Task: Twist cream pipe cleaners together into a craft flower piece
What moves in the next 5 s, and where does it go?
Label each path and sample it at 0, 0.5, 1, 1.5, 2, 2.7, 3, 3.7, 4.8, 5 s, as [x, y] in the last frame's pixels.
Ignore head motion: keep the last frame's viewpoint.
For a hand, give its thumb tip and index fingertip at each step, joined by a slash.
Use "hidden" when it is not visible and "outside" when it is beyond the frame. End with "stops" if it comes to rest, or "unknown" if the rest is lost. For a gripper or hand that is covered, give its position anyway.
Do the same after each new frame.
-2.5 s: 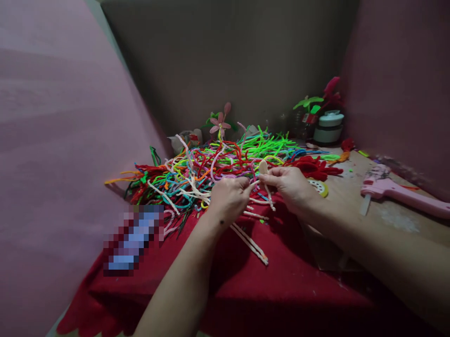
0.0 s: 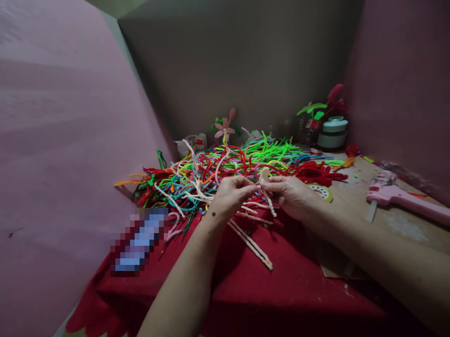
left hand: [263, 187]/[255, 192] [269, 191]/[267, 195] [264, 187]/[259, 192] [260, 190]/[260, 196] [260, 189]/[258, 196] [264, 190]/[262, 195] [259, 185]/[257, 191] [261, 187]/[259, 191] [266, 188]/[263, 194] [263, 188]/[260, 196]
right hand: [259, 183]/[266, 188] [262, 183]/[265, 186] [261, 185]/[263, 187] [263, 188]/[265, 191] [266, 186]/[267, 190] [266, 172]/[267, 186] [261, 180]/[262, 182] [261, 187]/[263, 188] [261, 179]/[264, 180] [261, 181]/[262, 181]

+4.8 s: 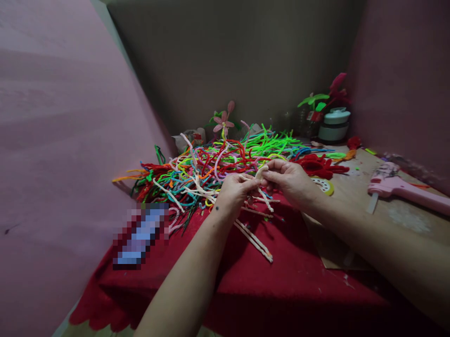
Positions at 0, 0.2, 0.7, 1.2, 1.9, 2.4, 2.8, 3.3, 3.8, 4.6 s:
cream pipe cleaner petal: [259, 178] [258, 179] [259, 179] [260, 178] [259, 181] [261, 178] [269, 176] [262, 178] [259, 175] [258, 180]
left hand: [266, 181]/[263, 187] [263, 182]/[260, 189] [267, 180]/[259, 192] [262, 177]/[258, 180] [265, 184]/[259, 183] [267, 189]/[263, 186] [270, 190]/[262, 193] [270, 184]/[262, 179] [257, 180]/[261, 181] [263, 186]/[254, 191]
right hand: [261, 172]/[264, 174] [260, 174]/[262, 175] [260, 170]/[263, 179] [259, 174]/[265, 182] [261, 178]/[263, 184] [260, 176]/[263, 184] [269, 166]/[273, 173] [262, 175]/[269, 181] [260, 177]/[265, 183] [261, 180]/[258, 186]

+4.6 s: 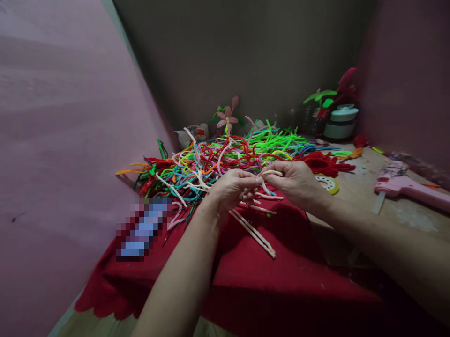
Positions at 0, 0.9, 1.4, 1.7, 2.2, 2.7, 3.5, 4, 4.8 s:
cream pipe cleaner petal: [263, 175] [263, 175] [268, 170] [273, 166] [264, 153] [319, 161] [309, 175] stops
long cream pipe cleaner: [260, 195] [260, 195] [260, 195] [260, 195] [260, 195] [247, 194] [233, 194] [238, 163] [270, 170]
left hand: [267, 182]/[258, 186] [246, 163]/[252, 174] [261, 178]/[257, 182] [263, 173]/[262, 183] [252, 169]/[254, 175] [301, 147]/[296, 146] [206, 161]/[209, 163] [240, 178]/[246, 172] [258, 174]/[262, 175]
right hand: [265, 176]/[262, 182] [266, 174]/[269, 178] [269, 173]/[271, 178] [267, 169]/[268, 173] [260, 173]/[267, 180] [264, 235]/[280, 238] [258, 196]/[261, 201] [265, 179]/[261, 181] [268, 161]/[264, 163]

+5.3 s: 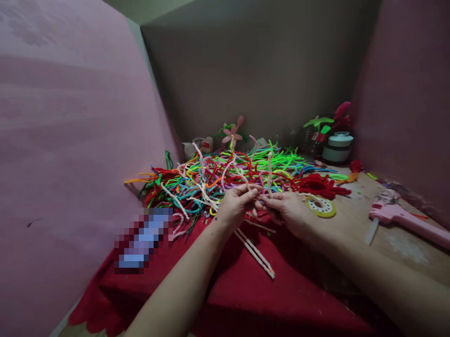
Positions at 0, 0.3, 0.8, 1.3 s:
long cream pipe cleaner: [262, 198] [261, 197] [253, 191] [250, 193]
left hand: [260, 191]/[262, 189] [264, 189]/[266, 188] [252, 183]/[256, 190] [248, 180]/[252, 187]
right hand: [259, 198]/[259, 208] [257, 205]/[263, 218] [260, 202]/[261, 201] [258, 202]/[261, 207]

